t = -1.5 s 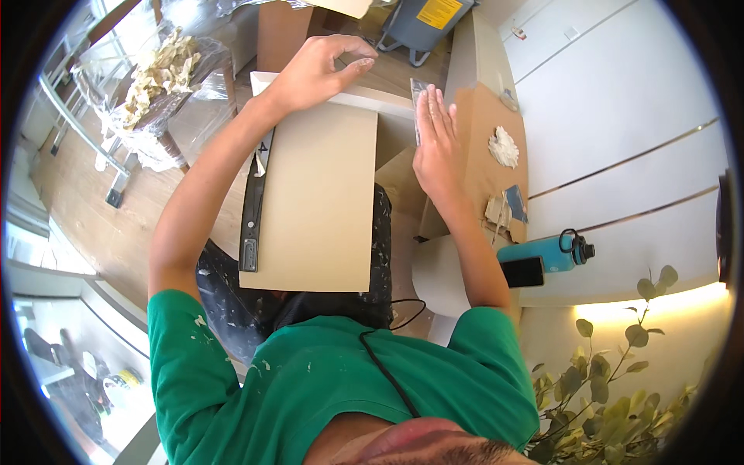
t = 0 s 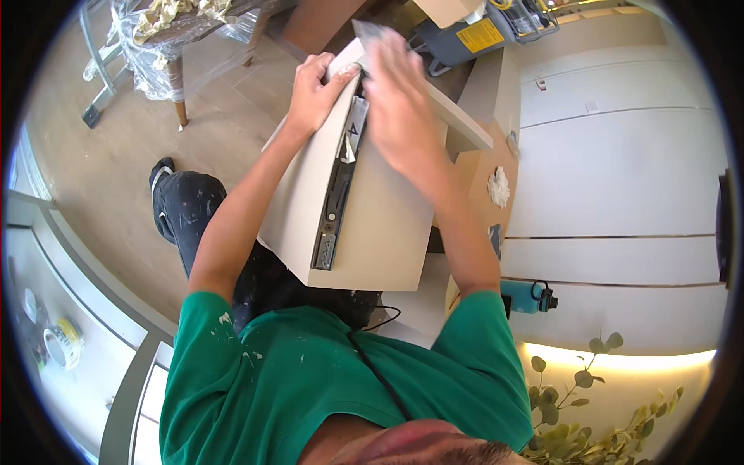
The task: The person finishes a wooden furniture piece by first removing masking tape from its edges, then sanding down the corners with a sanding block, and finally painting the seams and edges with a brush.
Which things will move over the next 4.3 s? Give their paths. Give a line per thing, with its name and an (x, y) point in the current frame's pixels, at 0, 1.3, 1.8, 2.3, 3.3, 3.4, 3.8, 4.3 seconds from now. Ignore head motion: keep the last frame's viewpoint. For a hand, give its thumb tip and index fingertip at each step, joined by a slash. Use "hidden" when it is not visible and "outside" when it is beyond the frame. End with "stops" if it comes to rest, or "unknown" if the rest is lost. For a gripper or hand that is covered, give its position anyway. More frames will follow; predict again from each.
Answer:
gray sanding block: (370, 37) (527, 176) (487, 138) (501, 162) (468, 185) (497, 190) (499, 151) (518, 180)
left hand: (353, 70)/(336, 69) (332, 61)/(336, 58) (333, 59)/(335, 51) (328, 59)/(332, 56) (336, 58)/(340, 56) stops
right hand: (373, 85)/(377, 45) (526, 189)/(527, 176) (484, 170)/(491, 139) (499, 180)/(507, 159) (486, 200)/(487, 176) (501, 210)/(504, 188) (500, 171)/(507, 150) (519, 200)/(525, 179)

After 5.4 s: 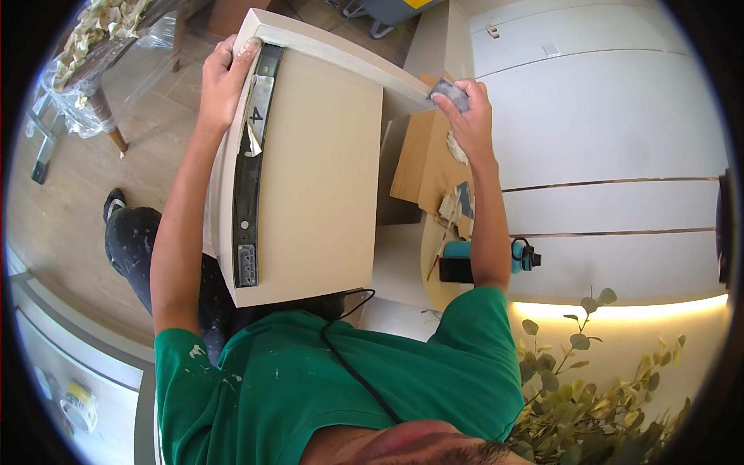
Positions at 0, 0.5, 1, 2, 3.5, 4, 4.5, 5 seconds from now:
gray sanding block: (450, 96) (463, 77) (393, 227) (374, 196) (365, 199) (361, 198) (366, 208) (399, 240)
left hand: (251, 44)/(255, 44) (245, 47)/(253, 42) outside (421, 110)/(432, 92) (434, 33)/(429, 30) (426, 25)/(419, 23) (429, 66)/(421, 56) (353, 53)/(383, 44)
right hand: (431, 97)/(449, 90) (444, 72)/(454, 69) (407, 213)/(389, 212) (384, 190)/(362, 181) (383, 190)/(361, 189) (381, 188)/(356, 187) (386, 197)/(362, 194) (422, 232)/(396, 229)

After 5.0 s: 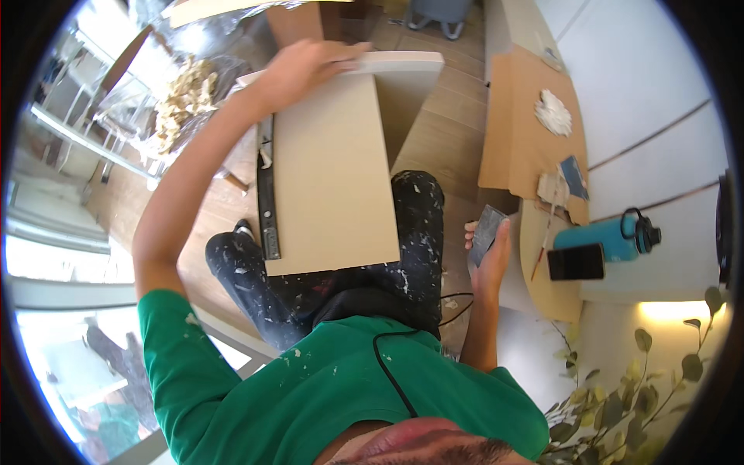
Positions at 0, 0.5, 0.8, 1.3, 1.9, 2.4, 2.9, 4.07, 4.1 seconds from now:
gray sanding block: (485, 234) (556, 139) (542, 109) (505, 78) (530, 121) (501, 87) (363, 62) (339, 54) (348, 53)
left hand: (345, 66)/(367, 45) (202, 105)/(205, 93) (227, 130)/(226, 121) (278, 73)/(279, 64) (332, 65)/(326, 56) (280, 79)/(276, 63) (273, 90)/(270, 79) (269, 86)/(267, 76) (272, 84)/(270, 75)
right hand: (508, 220)/(481, 221) (539, 132)/(551, 134) (528, 108)/(540, 107) (489, 80)/(507, 64) (520, 124)/(533, 109) (493, 85)/(500, 70) (349, 73)/(361, 53) (316, 71)/(346, 55) (326, 71)/(356, 56)

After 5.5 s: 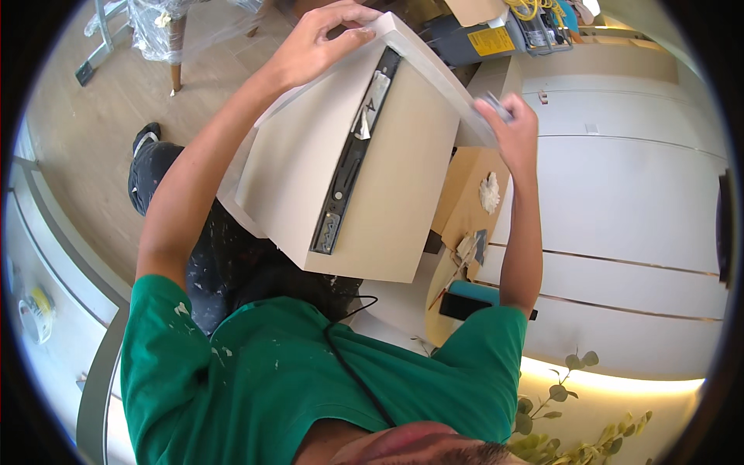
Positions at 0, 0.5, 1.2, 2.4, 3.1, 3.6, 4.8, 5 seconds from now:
gray sanding block: (496, 108) (469, 248) (479, 198) stops
thin red and white paintbrush: (452, 276) (452, 276) (452, 276) (452, 253) (496, 279) (492, 280) (488, 284) (486, 290)
left hand: (367, 35)/(376, 23) (413, 55)/(407, 35) (389, 27)/(390, 19) (266, 1)/outside (262, 2)/outside (265, 3)/outside (262, 10)/(271, 4) (271, 14)/(278, 10)
right hand: (477, 103)/(501, 120) (471, 237)/(470, 240) (481, 219)/(483, 223) (445, 263)/(453, 259) (490, 268)/(490, 258) (483, 264)/(476, 258) (480, 271)/(478, 267) (485, 279)/(481, 272)

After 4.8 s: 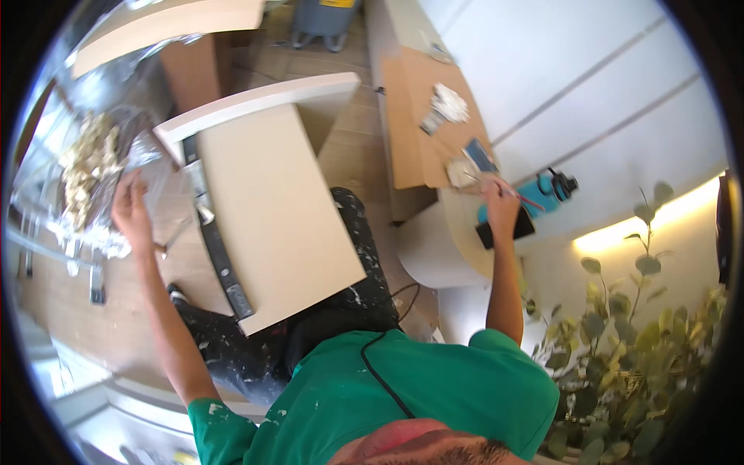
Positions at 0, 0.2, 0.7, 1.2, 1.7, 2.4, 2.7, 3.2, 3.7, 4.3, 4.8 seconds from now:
thin red and white paintbrush: (507, 191) (508, 199) (460, 188) (372, 175) (344, 174) (341, 172) (348, 167) (361, 165) stops
left hand: (136, 180)/(138, 170) (142, 178)/(144, 170) (119, 154)/(121, 141) (261, 78)/(254, 71) (257, 79)/(252, 78) stops
right hand: (492, 183)/(490, 181) (502, 188)/(495, 183) (473, 199)/(462, 172) (373, 178)/(369, 155) (340, 183)/(341, 162) (339, 180)/(340, 160) (343, 174)/(345, 152) (356, 166)/(360, 145) (362, 170)/(370, 149) stops

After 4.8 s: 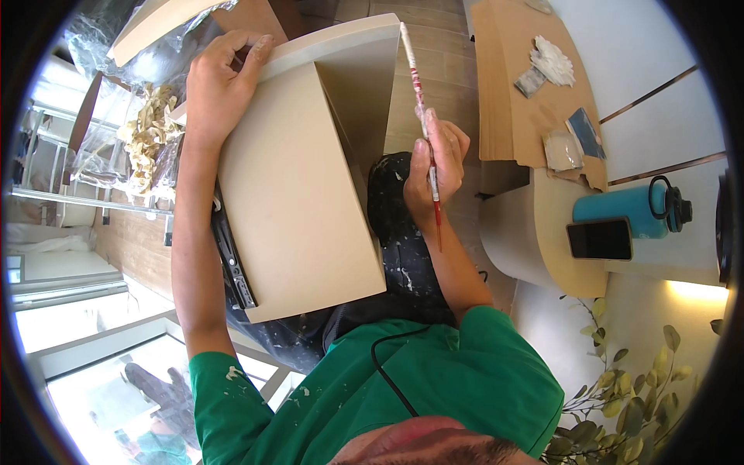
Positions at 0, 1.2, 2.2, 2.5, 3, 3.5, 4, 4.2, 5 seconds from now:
thin red and white paintbrush: (425, 134) (383, 138) (422, 132) (390, 138) (427, 131) (435, 138) (578, 207) (591, 209) (596, 186)
left hand: (268, 42)/(264, 40) (263, 38)/(258, 39) (254, 37)/(252, 43) (257, 37)/(252, 44) (257, 36)/(251, 44) (260, 38)/(256, 32) (131, 107)/(138, 88) (150, 143)/(154, 132) (160, 141)/(163, 129)
right hand: (416, 140)/(423, 114) (383, 145)/(372, 119) (417, 141)/(416, 113) (388, 145)/(378, 119) (421, 133)/(420, 103) (432, 140)/(434, 111) (573, 187)/(576, 171) (581, 188)/(582, 180) (582, 169)/(581, 163)

